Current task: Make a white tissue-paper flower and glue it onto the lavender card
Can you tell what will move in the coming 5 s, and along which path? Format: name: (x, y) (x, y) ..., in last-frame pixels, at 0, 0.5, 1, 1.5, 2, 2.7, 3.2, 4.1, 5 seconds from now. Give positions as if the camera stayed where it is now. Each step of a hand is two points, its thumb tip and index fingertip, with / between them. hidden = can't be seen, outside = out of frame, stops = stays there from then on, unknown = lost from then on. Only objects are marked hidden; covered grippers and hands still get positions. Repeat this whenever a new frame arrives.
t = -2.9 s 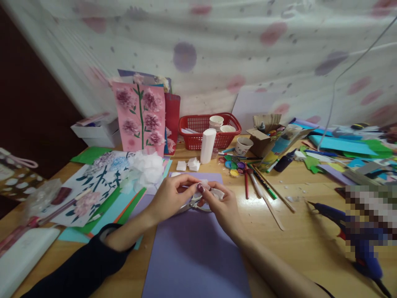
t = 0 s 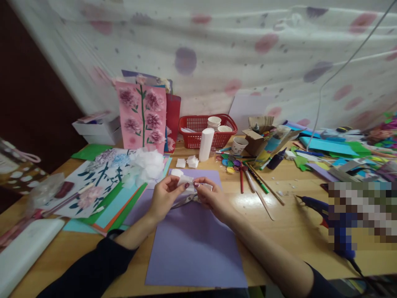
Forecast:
stack of white tissue squares: (207, 189) (209, 198) (205, 196) (204, 198) hidden hidden hidden hidden hidden
thin white tissue piece: (187, 184) (180, 179) (189, 192) (190, 195) (189, 196) (188, 188) (188, 190) (189, 197) (189, 196)
left hand: (189, 184)/(184, 183) (183, 181)/(178, 181) (194, 200)/(182, 196) (196, 208)/(183, 202) (189, 197)/(188, 200) (179, 190)/(179, 192) (181, 192)/(179, 195) (188, 201)/(186, 204) (188, 199)/(185, 203)
right hand: (194, 183)/(194, 185) (203, 191)/(206, 186) (189, 191)/(193, 200) (190, 197)/(195, 205) (192, 196)/(196, 205) (198, 190)/(200, 193) (197, 190)/(200, 197) (190, 197)/(195, 207) (192, 195)/(195, 205)

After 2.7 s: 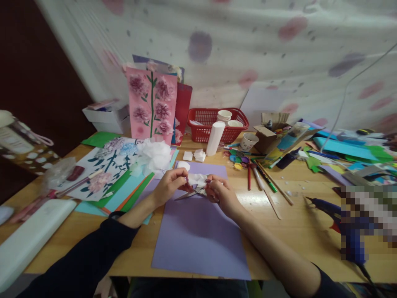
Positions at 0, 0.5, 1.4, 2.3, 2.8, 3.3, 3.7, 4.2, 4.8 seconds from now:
thin white tissue piece: (197, 180) (197, 183) (198, 189) stops
left hand: (188, 182)/(188, 184) (190, 184)/(187, 187) (196, 193)/(194, 196) (196, 192)/(193, 195) (199, 192)/(193, 195) (195, 192)/(192, 197) stops
right hand: (208, 183)/(209, 187) (205, 183)/(208, 190) (199, 189)/(203, 200) (201, 188)/(203, 198) (201, 189)/(201, 198) (199, 191)/(197, 199) (199, 190)/(199, 203) stops

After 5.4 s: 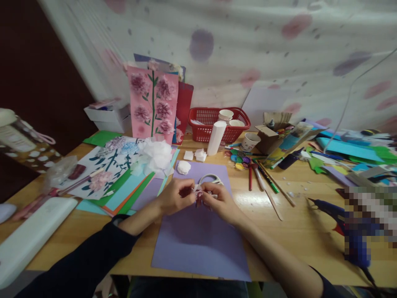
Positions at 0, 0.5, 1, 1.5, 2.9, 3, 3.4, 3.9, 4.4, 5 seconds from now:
stack of white tissue squares: (212, 196) (211, 194) (211, 191) (215, 190) (211, 186) (210, 186) (212, 188) (217, 184) stops
thin white tissue piece: (198, 188) (196, 176) (193, 180) (171, 166) hidden hidden hidden hidden hidden hidden
thin white tissue piece: hidden hidden hidden hidden (194, 183) (194, 184) (195, 185) (196, 181) (196, 179) (197, 175)
left hand: (199, 194)/(192, 199) (189, 172)/(183, 181) (193, 175)/(187, 182) (179, 164)/(177, 160) (193, 187)/(184, 188) (194, 188)/(186, 191) (196, 189)/(187, 190) (192, 182)/(195, 179) (193, 182)/(192, 179) (183, 172)/(186, 172)
right hand: (197, 192)/(199, 204) (206, 181)/(206, 190) (198, 187)/(199, 195) (215, 168)/(203, 171) (198, 184)/(202, 185) (197, 187)/(200, 186) (197, 188)/(199, 189) (200, 181)/(200, 183) (200, 180)/(199, 183) (205, 180)/(205, 181)

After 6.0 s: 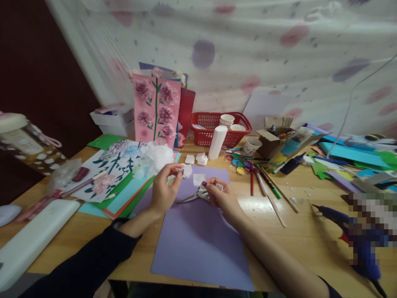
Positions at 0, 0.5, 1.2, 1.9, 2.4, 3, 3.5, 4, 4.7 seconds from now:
stack of white tissue squares: (219, 187) (218, 188) (217, 190) (218, 190) (216, 191) (214, 193) (214, 194) (217, 192) (219, 188)
thin white tissue piece: (198, 179) (197, 179) (197, 180) (197, 181) (197, 182) (194, 185) (194, 187) (196, 179) (190, 174)
left hand: (182, 173)/(185, 169) (193, 186)/(201, 183) (193, 186)/(200, 185) (193, 189)/(201, 185) (196, 188)/(200, 185) (200, 190)/(190, 194) (202, 192)/(191, 196) (194, 187)/(197, 185) (176, 166)/(176, 167)
right hand: (203, 182)/(205, 187) (204, 182)/(203, 188) (200, 185)/(201, 189) (201, 185)/(200, 189) (206, 180)/(200, 189) (198, 188)/(199, 193) (198, 190)/(197, 195) (202, 186)/(199, 189) (206, 183)/(203, 187)

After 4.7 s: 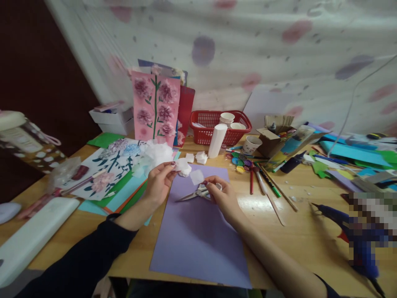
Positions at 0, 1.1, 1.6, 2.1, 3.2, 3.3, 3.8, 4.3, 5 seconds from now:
stack of white tissue squares: (218, 186) (220, 194) (223, 194) (218, 193) (211, 190) (212, 189) (212, 191) (217, 184) (215, 187)
thin white tissue piece: (189, 172) (150, 148) hidden hidden hidden hidden hidden hidden hidden
left hand: (175, 164)/(175, 165) (154, 149)/(148, 135) unknown
right hand: (205, 181)/(202, 185) (215, 174)/(211, 180) (219, 172)/(216, 179) (222, 171)/(214, 175) (206, 184)/(203, 175) (208, 182)/(206, 173) (207, 177)/(206, 172) (203, 181)/(209, 185) (201, 185)/(205, 190)

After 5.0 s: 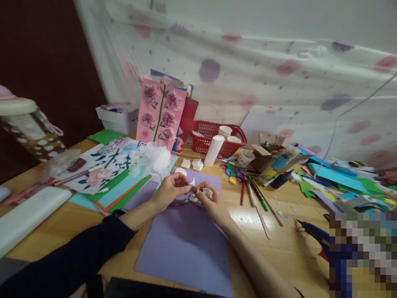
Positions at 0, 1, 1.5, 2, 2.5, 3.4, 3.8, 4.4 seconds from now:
left hand: (194, 188)/(186, 184) (192, 179)/(194, 187) (192, 185)/(195, 184) (191, 185)/(194, 184) (192, 185)/(192, 184) (193, 189)/(197, 186) (190, 182)/(193, 181) (191, 186)/(191, 184)

